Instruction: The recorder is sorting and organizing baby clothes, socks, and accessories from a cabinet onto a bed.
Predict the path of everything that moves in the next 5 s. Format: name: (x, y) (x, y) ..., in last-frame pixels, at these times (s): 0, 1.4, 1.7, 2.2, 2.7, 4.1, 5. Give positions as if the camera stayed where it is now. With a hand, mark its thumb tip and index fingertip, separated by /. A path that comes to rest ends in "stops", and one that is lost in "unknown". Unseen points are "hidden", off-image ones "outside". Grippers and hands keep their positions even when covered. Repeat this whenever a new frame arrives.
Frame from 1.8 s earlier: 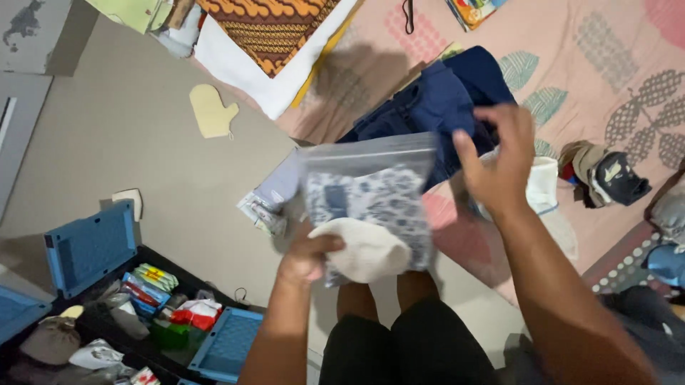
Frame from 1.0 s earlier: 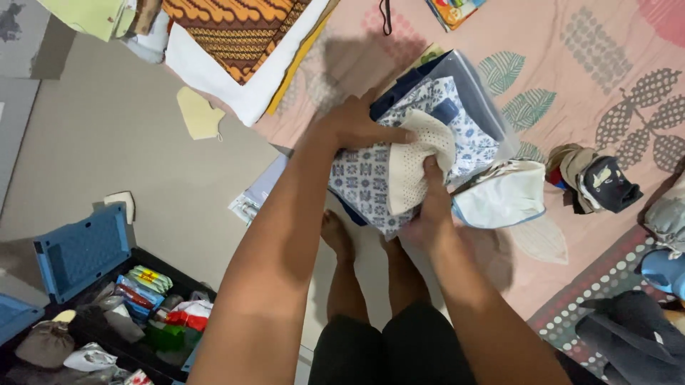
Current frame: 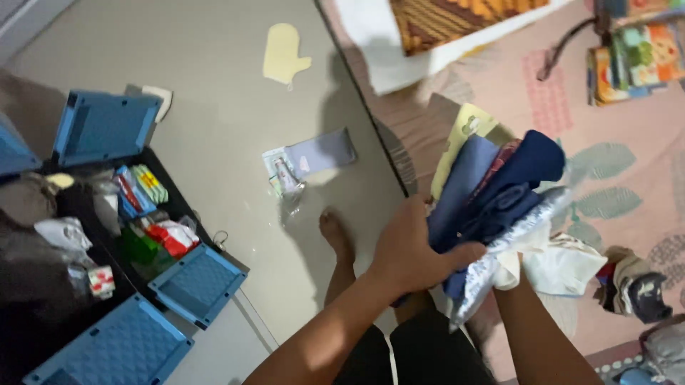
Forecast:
zip bag of blue-patterned clothing with white knit cap: (508, 246) (576, 245) (600, 229) (568, 185) (547, 176) (515, 170) (537, 245)
stack of folded navy and blue clothes: (492, 198) (538, 200) (549, 194) (516, 156) (495, 134) (460, 147) (503, 210)
folded yellow cartoon-print cloth: (458, 144) (500, 123) (511, 117) (515, 90) (484, 103) (479, 88) (535, 94)
left hand: (479, 254)/(434, 203) (522, 199)/(502, 147) (505, 193)/(502, 152) (497, 155)/(489, 128) (490, 148)/(487, 148) (458, 127)/(446, 110) (538, 107)/(518, 130)
right hand: (468, 196)/(444, 188) (509, 216)/(497, 206) (547, 184)/(532, 175) (573, 180)/(561, 172) (570, 176)/(570, 168) (531, 172)/(532, 166) (539, 226)/(529, 212)

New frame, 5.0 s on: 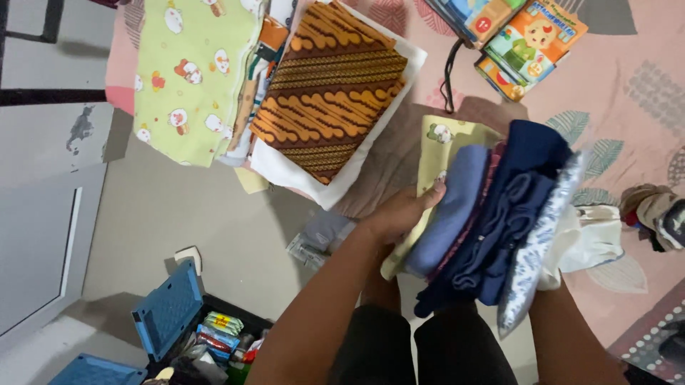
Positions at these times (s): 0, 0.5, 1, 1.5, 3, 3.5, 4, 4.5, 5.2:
zip bag of blue-patterned clothing with white knit cap: (544, 237) (493, 197) (492, 196) (491, 196) (497, 198) (502, 222) (524, 212) (532, 198) (536, 190)
stack of folded navy and blue clothes: (495, 219) (446, 168) (446, 168) (446, 168) (446, 168) (452, 190) (456, 188) (454, 191) (458, 200)
folded yellow cartoon-print cloth: (433, 176) (319, 162) (176, 69) (182, 52) (206, 79) stops
left hand: (442, 186)/(446, 189) (289, 193)/(301, 180) (223, 80)/(171, 32) (229, 100)/(190, 49) (278, 85)/(241, 48) (445, 179)/(431, 176) (470, 212)/(453, 182) (476, 212)/(463, 187) (471, 210)/(458, 188)
right hand: (534, 221)/(520, 205) (505, 200)/(494, 192) (504, 201)/(491, 193) (505, 200)/(494, 188) (511, 199)/(497, 187) (518, 222)/(505, 214) (552, 221)/(533, 206) (545, 202)/(537, 198) (548, 194)/(540, 187)

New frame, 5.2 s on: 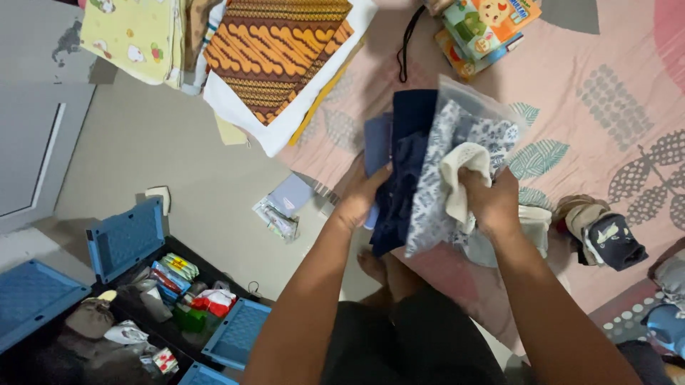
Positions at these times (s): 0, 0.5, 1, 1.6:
zip bag of blue-patterned clothing with white knit cap: (460, 166) (451, 202) (498, 219) (460, 195)
stack of folded navy and blue clothes: (398, 171) (401, 196) (414, 204) (395, 142)
left hand: (391, 170)/(389, 151) (378, 217)/(376, 198) (350, 230)/(370, 223) (360, 170)/(376, 164)
right hand: (468, 171)/(465, 164) (463, 199)/(456, 188) (482, 221)/(472, 208) (476, 197)/(472, 189)

